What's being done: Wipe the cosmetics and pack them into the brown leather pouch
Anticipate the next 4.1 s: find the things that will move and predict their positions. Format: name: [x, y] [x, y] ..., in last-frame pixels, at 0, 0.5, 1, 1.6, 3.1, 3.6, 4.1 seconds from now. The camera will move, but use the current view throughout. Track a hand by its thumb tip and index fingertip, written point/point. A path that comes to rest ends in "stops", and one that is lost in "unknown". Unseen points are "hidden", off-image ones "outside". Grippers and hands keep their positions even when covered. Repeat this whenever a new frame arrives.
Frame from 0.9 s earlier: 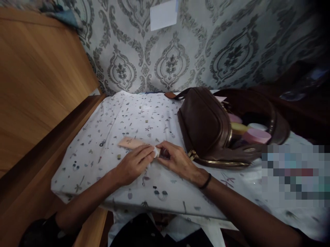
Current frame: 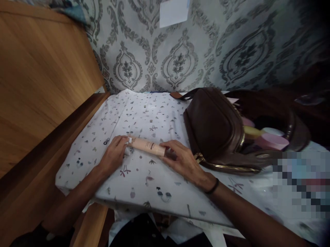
peach cosmetic tube: [144, 145] [141, 143] [144, 146] [142, 142] [149, 136] [149, 138] [147, 136]
white wipe: [129, 141] [162, 153] [129, 140] [163, 152] [150, 149] [135, 128] [166, 147]
left hand: [126, 144]/[132, 141] [157, 163]/[165, 156] [125, 144]/[132, 140] [158, 164]/[166, 156] [147, 143]/[158, 136] [133, 131]/[139, 124] [158, 156]/[171, 147]
right hand: [163, 156]/[159, 148] [161, 156]/[159, 149] [161, 157]/[160, 151] [162, 155]/[158, 148] [163, 152]/[163, 147] stops

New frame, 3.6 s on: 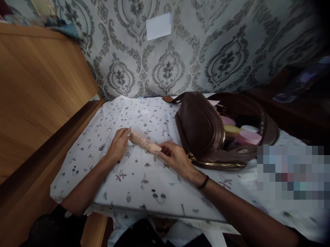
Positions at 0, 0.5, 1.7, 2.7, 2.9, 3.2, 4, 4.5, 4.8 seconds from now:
white wipe: [129, 133] [158, 149] [140, 140] [136, 139] [157, 149] [139, 144] [157, 149] [129, 135] [157, 150]
left hand: [128, 136]/[133, 129] [151, 159]/[163, 149] [136, 143]/[143, 136] [130, 142]/[139, 133] [148, 156]/[159, 148] [133, 146]/[144, 139] [149, 158]/[160, 149] [127, 139]/[132, 132] [149, 157]/[161, 148]

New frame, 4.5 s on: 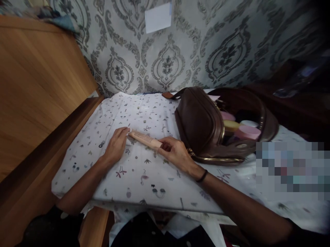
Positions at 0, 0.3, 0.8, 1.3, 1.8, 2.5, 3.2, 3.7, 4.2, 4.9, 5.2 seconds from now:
white wipe: [129, 132] [156, 145] [129, 134] [141, 142] [140, 141] [135, 132] [131, 134] [157, 143] [136, 140] [159, 142] [136, 137]
left hand: [126, 136]/[131, 129] [148, 153]/[160, 144] [127, 131]/[133, 124] [139, 138]/[147, 131] [139, 137]/[146, 128] [133, 134]/[138, 124] [130, 134]/[135, 127] [147, 149]/[159, 140] [133, 140]/[141, 131] [151, 153]/[161, 143] [133, 138]/[140, 129]
right hand: [158, 148]/[157, 146] [157, 146]/[156, 142] [158, 143]/[155, 137] [158, 142]/[154, 138] [156, 146]/[155, 139] [156, 145]/[156, 141] [156, 142]/[157, 148] [157, 141]/[154, 138] [157, 148]/[154, 141] [158, 145]/[156, 142] [158, 141]/[157, 141]

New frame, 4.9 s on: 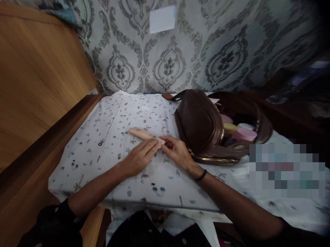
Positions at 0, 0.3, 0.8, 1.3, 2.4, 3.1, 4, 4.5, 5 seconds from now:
peach cosmetic tube: [143, 134] [149, 136] [143, 133] [148, 139] [138, 146] [140, 137] [148, 135] [161, 140] [161, 160]
peach tube cap: [162, 143] [162, 142] [161, 145] [161, 147] [158, 156] [160, 152] [172, 133] [182, 123] [153, 128]
white wipe: [160, 141] [137, 136] [160, 144] [145, 142] [115, 127] [120, 134] [127, 134] [141, 146] [153, 147]
left hand: [151, 152]/[163, 142] [134, 137]/[142, 128] [150, 149]/[163, 139] [140, 142]/[149, 129] [115, 122]/[116, 125] [120, 119]/[123, 131] [135, 127]/[131, 132] [142, 136]/[145, 138] [155, 153]/[154, 130]
right hand: [159, 144]/[157, 141] [160, 141]/[158, 141] [160, 139]/[162, 146] [161, 140]/[158, 147] [157, 149]/[150, 151] [158, 146]/[151, 145] [164, 138]/[165, 133] [168, 133]/[162, 134] [156, 142]/[149, 143]

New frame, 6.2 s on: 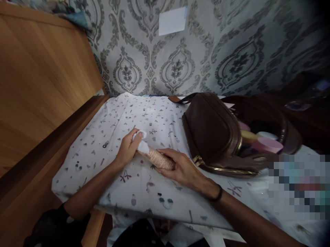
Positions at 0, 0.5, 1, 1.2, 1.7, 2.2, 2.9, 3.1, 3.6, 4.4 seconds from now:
peach cosmetic tube: [159, 159] [159, 156] [165, 156] [169, 158] [167, 156] [164, 150] [162, 155] stops
peach tube cap: hidden [139, 143] [143, 135] [142, 138] [143, 139] [144, 136] [141, 142] [141, 140] stops
white wipe: [141, 143] [135, 140] [141, 153] [144, 159] [137, 154] [134, 147] [133, 151] [132, 147] [133, 150] [134, 149]
left hand: [143, 133]/[142, 140] [143, 133]/[139, 138] [152, 144]/[147, 126] [151, 147]/[148, 133] [143, 140]/[145, 137] [143, 140]/[145, 130] [141, 138]/[138, 144] [143, 147]/[145, 134] [140, 137]/[141, 141] [142, 144]/[144, 135]
right hand: [157, 169]/[153, 153] [158, 164]/[155, 148] [162, 157]/[156, 154] [168, 153]/[163, 162] [167, 158]/[163, 163] [163, 158]/[158, 150] [161, 162]/[157, 148] [162, 162]/[158, 147] stops

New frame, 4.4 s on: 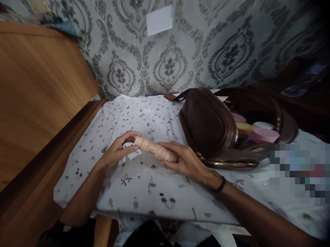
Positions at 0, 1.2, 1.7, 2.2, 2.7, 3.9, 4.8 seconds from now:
peach cosmetic tube: [160, 152] [177, 189] [171, 168] [159, 150] [159, 149] [160, 151] [163, 161]
white wipe: [132, 152] [127, 156] [127, 156] [127, 155] [128, 154] [134, 156] [132, 153]
left hand: [139, 146]/[141, 137] [132, 137]/[137, 138] [133, 141]/[138, 139] [132, 144]/[137, 138] [134, 141]/[138, 137] [139, 144]/[141, 138] [137, 138]/[140, 137]
right hand: [161, 160]/[157, 146] [171, 179]/[164, 161] [167, 174]/[165, 149] [162, 158]/[159, 144] [163, 156]/[160, 142] [162, 159]/[158, 146] [163, 156]/[157, 159]

